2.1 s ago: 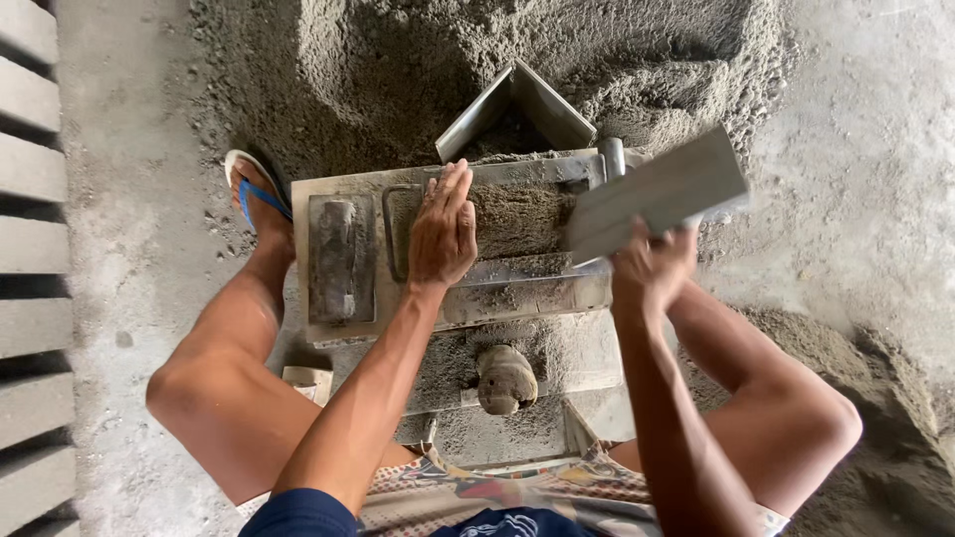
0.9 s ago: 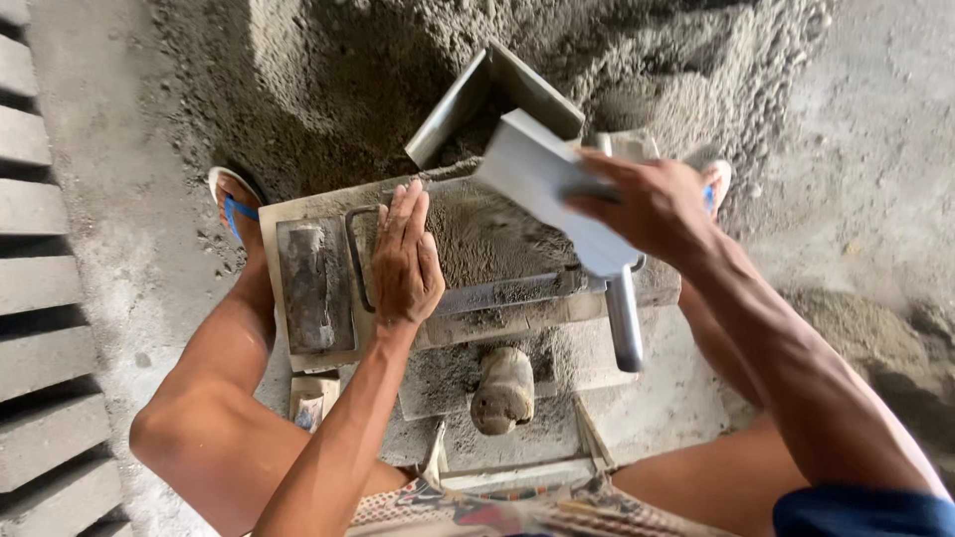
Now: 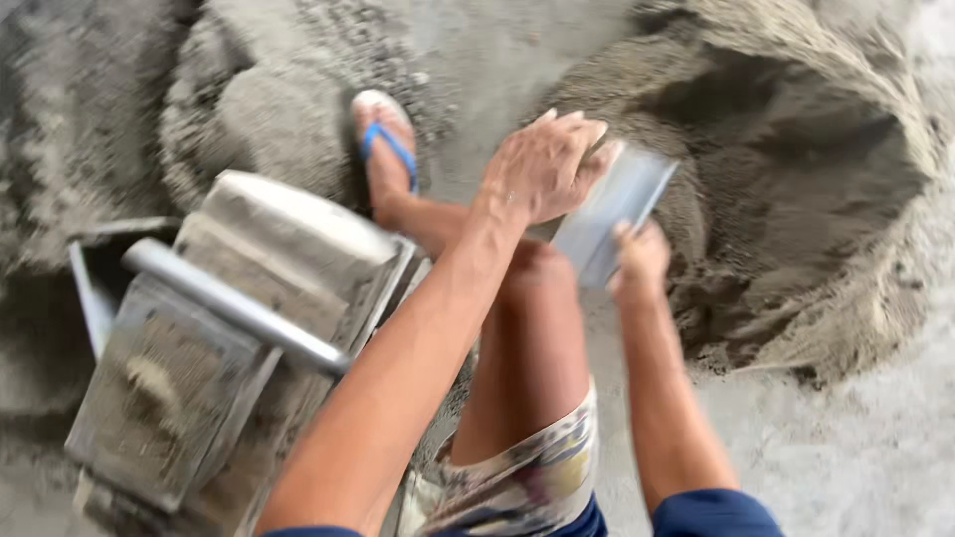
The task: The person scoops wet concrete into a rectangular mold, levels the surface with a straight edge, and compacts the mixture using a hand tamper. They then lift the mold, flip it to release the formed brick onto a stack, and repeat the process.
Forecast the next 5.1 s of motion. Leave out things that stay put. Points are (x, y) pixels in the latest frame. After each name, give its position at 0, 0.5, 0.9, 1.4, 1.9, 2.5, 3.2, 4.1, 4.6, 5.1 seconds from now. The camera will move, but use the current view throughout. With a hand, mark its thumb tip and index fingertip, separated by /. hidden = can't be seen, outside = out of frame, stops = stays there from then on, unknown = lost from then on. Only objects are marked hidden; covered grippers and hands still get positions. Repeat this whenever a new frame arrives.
flat metal scraper: (615, 213) (592, 248) (558, 179) (256, 228) (698, 160) (652, 282) (308, 294) (150, 395) (111, 505) (157, 397)
left hand: (617, 154)/(602, 136) (598, 145)/(584, 134) (292, 200)/(304, 151) (114, 319)/(123, 269) (695, 124)/(672, 109) (733, 167)/(703, 153) (96, 353)/(98, 314) (44, 536)/(12, 502) outside (61, 525)/(42, 488)
right hand: (616, 227)/(626, 218) (598, 258)/(609, 250) (593, 192)/(590, 162) (259, 231)/(273, 193) (708, 181)/(713, 174) (664, 286)/(673, 278) (319, 295)/(320, 271) (157, 406)/(172, 374) (124, 507)/(94, 454) (150, 405)/(103, 303)

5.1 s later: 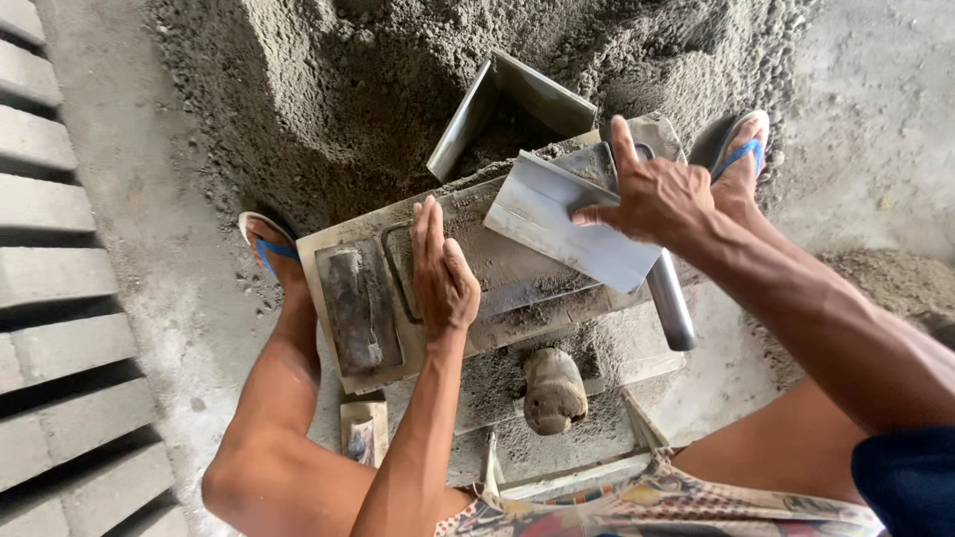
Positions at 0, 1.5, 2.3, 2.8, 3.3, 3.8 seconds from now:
flat metal scraper: (570, 224) (513, 255) (592, 164) (657, 194) (468, 236) outside
left hand: (449, 251)/(440, 210) (421, 257)/(416, 212) (464, 245)/(456, 202) (476, 236)/(453, 199) (420, 247)/(429, 192) (948, 179)/(929, 179)
right hand: (573, 226)/(622, 132) (529, 275)/(571, 212) (610, 184)/(628, 155) (684, 220)/(694, 198) (466, 269)/(479, 258) outside

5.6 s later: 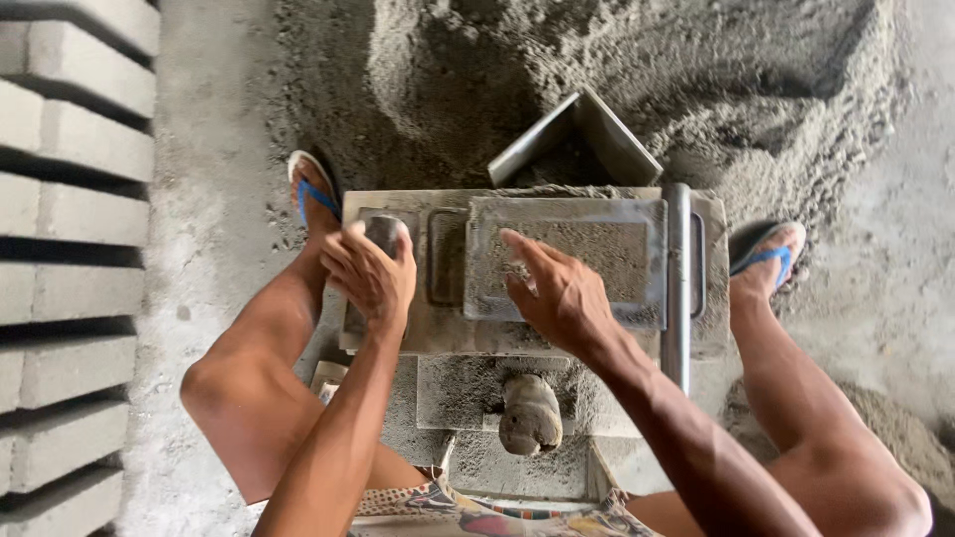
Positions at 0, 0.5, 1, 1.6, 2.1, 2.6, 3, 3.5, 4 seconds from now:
dark metal press lid with handle: (380, 254) (405, 256) (558, 264) stops
steel tamping rod: (677, 291) (677, 291) (668, 302) (684, 336) (628, 314) (586, 331) (581, 333) (581, 328) (628, 265)
left hand: (401, 239)/(370, 235) (417, 263)/(381, 253) (590, 299)/(575, 252) (607, 294)/(597, 234) (547, 317)/(531, 227) (537, 321)/(521, 231) stops
right hand: (517, 288)/(505, 250) (767, 338)/(741, 331) (700, 308)/(684, 313) (722, 324)/(725, 302) (617, 295)/(615, 309) (574, 288)/(570, 313) (575, 293)/(576, 317) (569, 285)/(562, 316) (599, 260)/(586, 287)

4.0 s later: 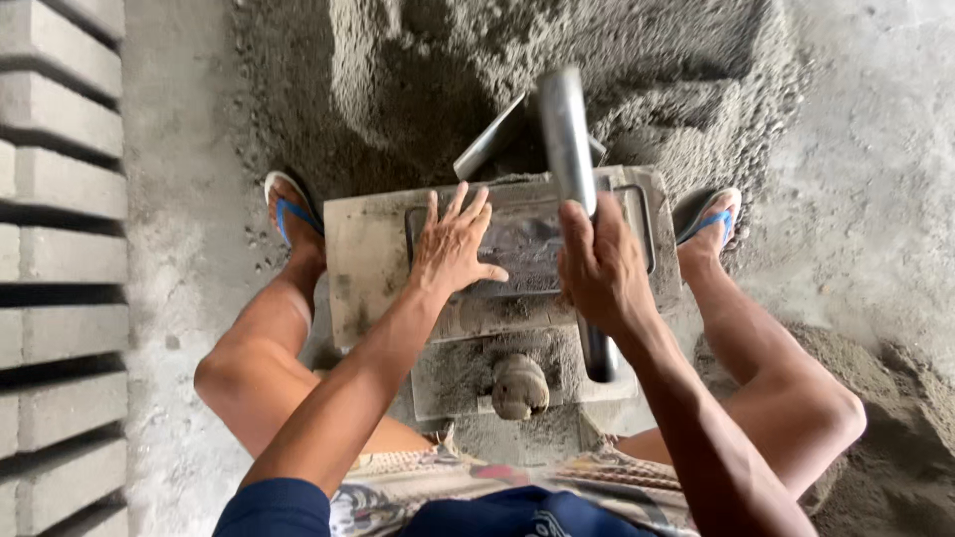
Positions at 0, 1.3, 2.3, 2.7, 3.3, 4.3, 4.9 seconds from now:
rectangular metal brick mold with handles: (525, 242) (525, 242) (525, 242) (523, 248) (539, 304) (541, 409) (532, 388)
dark metal press lid with handle: (522, 240) (529, 246) (529, 240) (529, 240) (542, 304) (542, 412) (534, 399)
steel tamping rod: (579, 224) (561, 295) (669, 265) (647, 253) (644, 241) stops
left hand: (511, 294)/(488, 220) (515, 293)/(488, 221) (423, 202)/(410, 207) (411, 212)/(412, 238) (420, 295)/(425, 307) (422, 371)/(418, 398) (427, 352)/(428, 381)
right hand: (554, 220)/(548, 247) (554, 270)/(551, 296) (686, 273)/(670, 266) (664, 269)/(676, 277) (615, 213)/(609, 216) (663, 358)/(645, 383) (638, 351)/(639, 355)

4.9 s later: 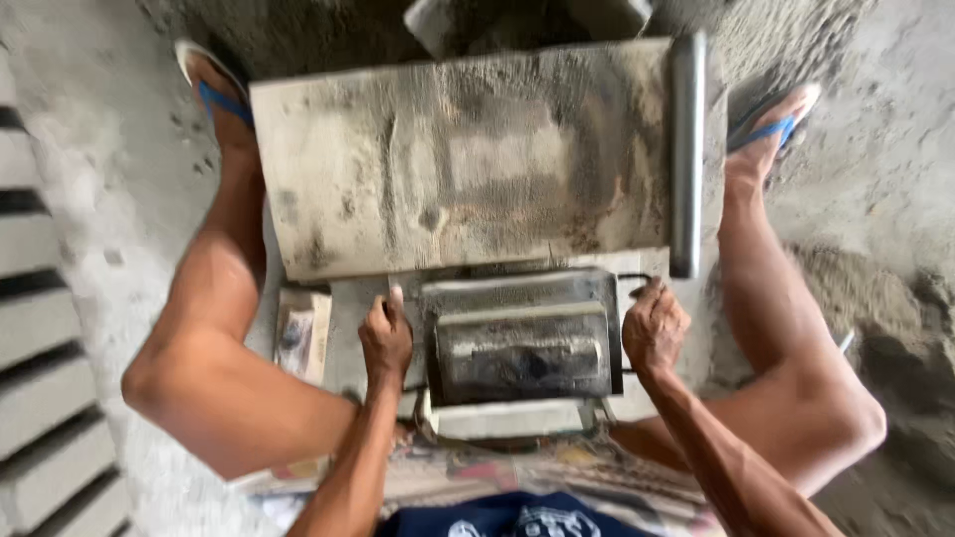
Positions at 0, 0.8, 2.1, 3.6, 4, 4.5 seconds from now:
rectangular metal brick mold with handles: (521, 336) (503, 320) stops
dark metal press lid with handle: (525, 355) (525, 355) (311, 194) stops
fresh concrete brick: (522, 318) (522, 318) (522, 318) (140, 80) hidden hidden
left hand: (395, 292)/(399, 323) (409, 309)/(412, 339) (336, 205)/(293, 192) outside/(140, 116) unknown
right hand: (649, 295)/(649, 298) (653, 339)/(642, 318) (329, 160)/(288, 114) outside unknown

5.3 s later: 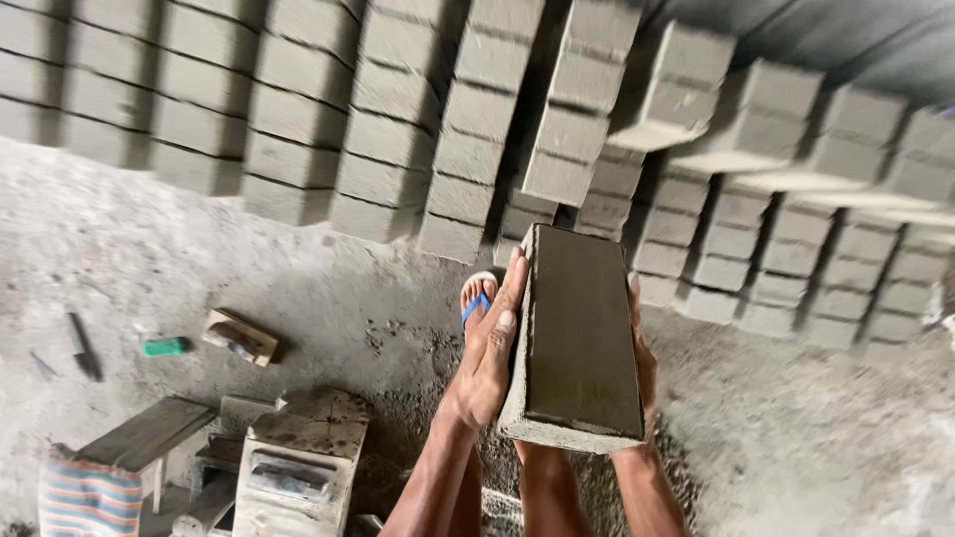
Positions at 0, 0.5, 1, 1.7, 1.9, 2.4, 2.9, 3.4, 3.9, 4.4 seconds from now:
fresh concrete brick: (579, 337) (550, 217) (549, 213) (551, 214) (551, 214) (551, 214) hidden hidden hidden hidden
black rectangular base plate: hidden hidden (540, 261) (546, 259) (550, 269) (537, 384) (66, 434) outside outside outside
left hand: (507, 320)/(524, 264) (516, 213)/(521, 204) (509, 177)/(512, 181) (505, 197)/(507, 203) (496, 263)/(501, 268) (479, 342)/(500, 324) (175, 453)/(172, 433) outside outside outside
right hand: (627, 329)/(630, 285) (581, 221)/(572, 203) (575, 294)/(598, 261) (590, 269)/(583, 245) (591, 243)/(573, 231) (576, 348)/(566, 345) (11, 433)/(108, 356) outside outside outside

